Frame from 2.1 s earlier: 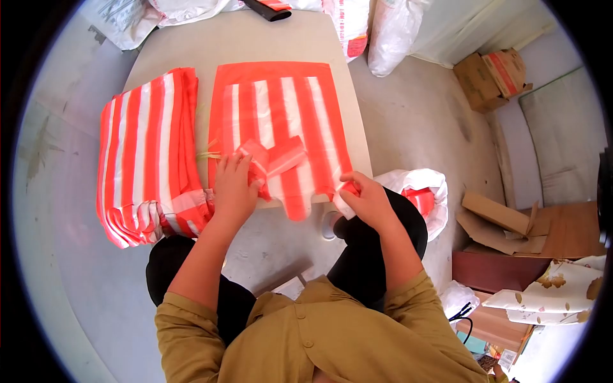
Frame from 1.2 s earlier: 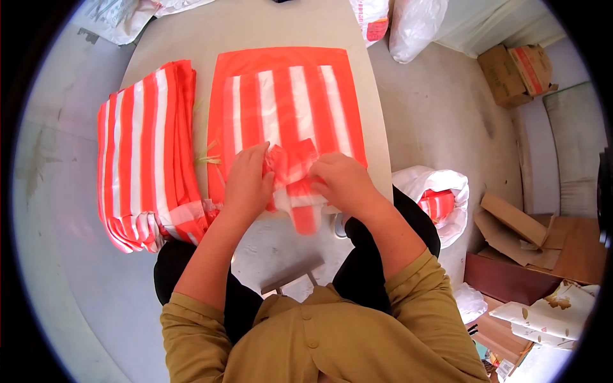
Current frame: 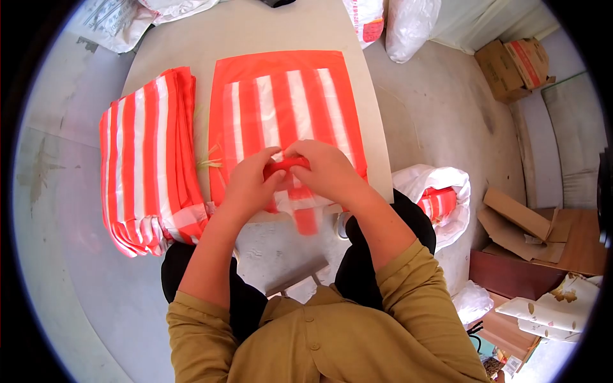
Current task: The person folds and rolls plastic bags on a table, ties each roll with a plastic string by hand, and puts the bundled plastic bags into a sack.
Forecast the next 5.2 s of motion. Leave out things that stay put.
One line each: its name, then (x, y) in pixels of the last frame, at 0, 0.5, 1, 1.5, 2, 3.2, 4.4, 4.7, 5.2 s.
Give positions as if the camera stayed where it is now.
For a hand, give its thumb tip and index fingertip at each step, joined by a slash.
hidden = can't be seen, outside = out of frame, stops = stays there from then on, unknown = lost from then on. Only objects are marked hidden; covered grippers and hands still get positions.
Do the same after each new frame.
red and white striped plastic bag bundle: (286, 130) (288, 133) (287, 134) (287, 133) (288, 132) (289, 145) (287, 139) (284, 142) (282, 141)
left hand: (282, 174)/(278, 151) (286, 189)/(291, 175) (289, 193)/(296, 181) (290, 205)/(293, 193) (294, 196)/(297, 181) (258, 201)/(254, 192) (250, 181)/(244, 186) (250, 178)/(243, 183) (248, 174)/(243, 174)
right hand: (296, 168)/(291, 156) (314, 183)/(310, 175) (316, 196)/(311, 194) (309, 202)/(312, 196) (311, 190)/(308, 182) (333, 176)/(325, 172) (295, 161)/(297, 144) (290, 151)/(299, 143) (330, 183)/(312, 165)

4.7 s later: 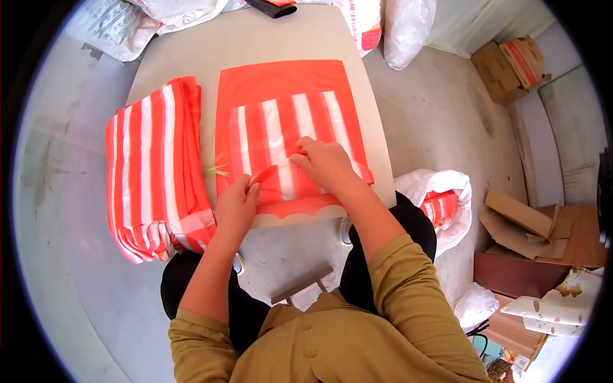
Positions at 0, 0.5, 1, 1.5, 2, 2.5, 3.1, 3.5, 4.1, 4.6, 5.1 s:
red and white striped plastic bag bundle: (289, 149) (287, 148) (290, 144) (303, 171) (302, 169) (302, 168) (304, 166) (296, 162) (288, 171) stops
yellow plastic string: hidden hidden hidden hidden hidden hidden hidden hidden hidden (234, 153) (271, 166)
left hand: (256, 184)/(250, 189) (254, 180)/(249, 181) (255, 201)/(261, 174) (255, 188)/(251, 183) (253, 171)/(238, 154) (261, 202)/(269, 172) (245, 179)/(240, 165) (277, 188)/(274, 151) (234, 171)/(230, 156) (228, 155)/(225, 154) (263, 171)/(259, 155)
right hand: (295, 158)/(303, 150) (334, 188)/(317, 171) (343, 177)/(323, 164) (356, 167)/(356, 161) (336, 192)/(330, 174) (330, 192)/(314, 177) (364, 161)/(361, 146) (309, 186)/(299, 157) (309, 179)/(310, 145) (298, 178)/(294, 152) (312, 169)/(305, 164)

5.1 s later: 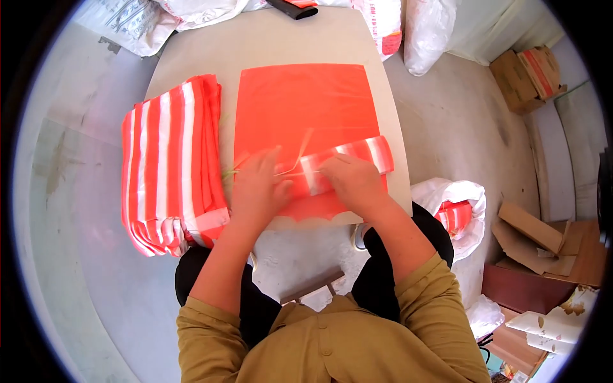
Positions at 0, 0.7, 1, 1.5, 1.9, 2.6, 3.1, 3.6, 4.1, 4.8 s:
red and white striped plastic bag bundle: (310, 173) (316, 170) (319, 172) (330, 170) (331, 170) (328, 161) (334, 225) (336, 177) (329, 174) (313, 180)
yellow plastic string: (290, 169) (313, 177) (343, 159) (333, 167) (335, 169) (317, 179) (316, 216) (318, 198) (320, 185) (303, 167)
left hand: (282, 174)/(279, 158) (304, 180)/(299, 182) (288, 169)/(286, 168) (322, 191)/(326, 167) (316, 179)/(318, 158) (313, 180)/(319, 176) (304, 232)/(314, 218) (313, 198)/(325, 183) (317, 188)/(326, 173) (304, 175)/(297, 178)
right hand: (331, 174)/(325, 169) (323, 179)/(323, 173) (398, 156)/(398, 147) (352, 165)/(349, 164) (354, 174)/(354, 175) (345, 195)/(345, 193) (346, 210)/(353, 214) (326, 178)/(325, 160) (354, 143)/(357, 130) (323, 176)/(322, 170)

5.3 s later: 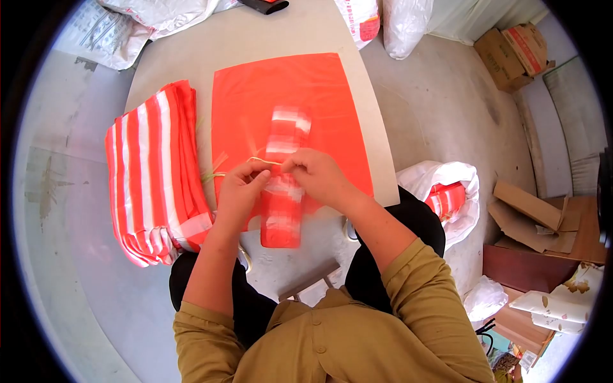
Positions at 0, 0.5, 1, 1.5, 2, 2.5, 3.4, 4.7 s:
yellow plastic string: (270, 163) (260, 151) (267, 142) (255, 170) (266, 168) (277, 162) (293, 173) (285, 177)
left hand: (269, 178)/(270, 169) (250, 170)/(236, 146) (257, 153)/(261, 150) (230, 158)/(237, 150) (262, 175)/(254, 147) (274, 166)/(272, 165) (286, 168)/(282, 172) (259, 151)/(263, 159)
right hand: (293, 168)/(288, 169) (295, 164)/(291, 163) (302, 151)/(299, 150) (286, 158)/(281, 151) (270, 172)/(268, 168) (285, 172)/(287, 166) (300, 181)/(299, 184) (299, 167)/(302, 184)

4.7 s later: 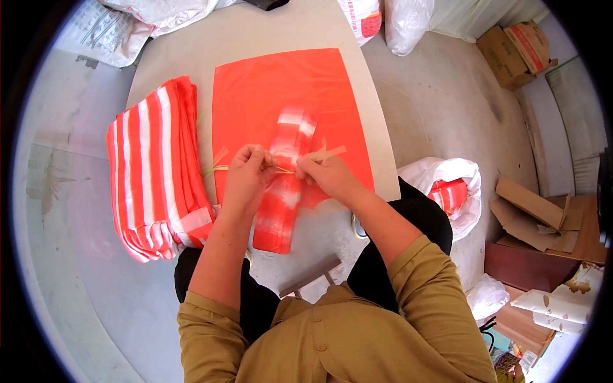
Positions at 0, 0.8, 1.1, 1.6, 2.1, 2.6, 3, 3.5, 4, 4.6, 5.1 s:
red and white striped plastic bag bundle: (284, 180) (284, 180) (284, 180) (284, 180) (284, 180) (284, 180) (284, 180) (284, 180) (284, 180) (270, 170) (294, 170)
yellow plastic string: (285, 171) (290, 158) (297, 161) (294, 162) (295, 162) (297, 166) (294, 164) (294, 167) (294, 171) (267, 156) (288, 170)
left hand: (259, 145)/(263, 153) (284, 164)/(292, 150) (290, 169)/(291, 165) (291, 165)/(290, 165) (290, 170)/(288, 169) (292, 171)/(289, 170) (290, 167)/(288, 167) (289, 165)/(288, 166) (279, 161)/(275, 161) (258, 161)/(264, 156) (281, 177)/(286, 164)
right hand: (299, 161)/(302, 178) (294, 168)/(293, 170) (297, 164)/(292, 166) (298, 171)/(294, 164) (299, 170)/(299, 168) (298, 177)/(303, 173) (297, 170)/(296, 162) (298, 174)/(299, 166) (306, 179)/(305, 171) (296, 171)/(291, 159) (300, 152)/(291, 143)

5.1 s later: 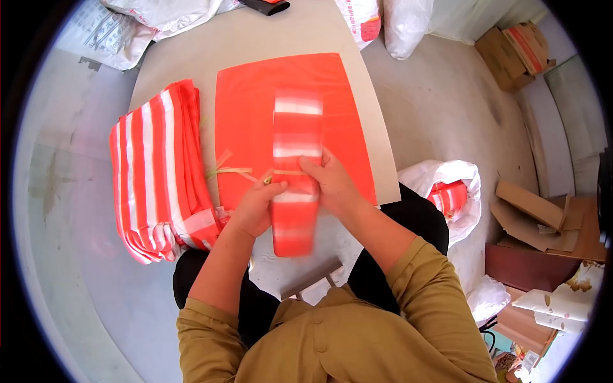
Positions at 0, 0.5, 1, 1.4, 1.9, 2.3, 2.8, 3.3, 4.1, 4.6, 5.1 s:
red and white striped plastic bag bundle: (296, 172) (283, 174) (294, 182) (298, 182) (285, 151) (500, 158) (437, 203) (434, 199) (436, 199) (442, 196) (446, 196)
yellow plastic string: (290, 172) (283, 170) (297, 183) (302, 186) (289, 156) (515, 159) (442, 204) (443, 199) (449, 198) stops
left hand: (284, 179)/(288, 167) (269, 165)/(284, 161) (284, 175)/(292, 177) (285, 177)/(293, 176) (246, 158)/(268, 145) (295, 195)/(296, 170) (292, 195)/(290, 172) (293, 195)/(291, 171) (302, 196)/(287, 171) stops
right hand: (302, 154)/(294, 146) (292, 167)/(284, 155) (305, 143)/(302, 131) (325, 125)/(322, 118) (300, 164)/(298, 145) (500, 166)/(501, 152) (422, 209)/(432, 209) (418, 202)/(431, 203) (437, 184)/(446, 183) (411, 199)/(417, 192) (419, 204)/(425, 195)

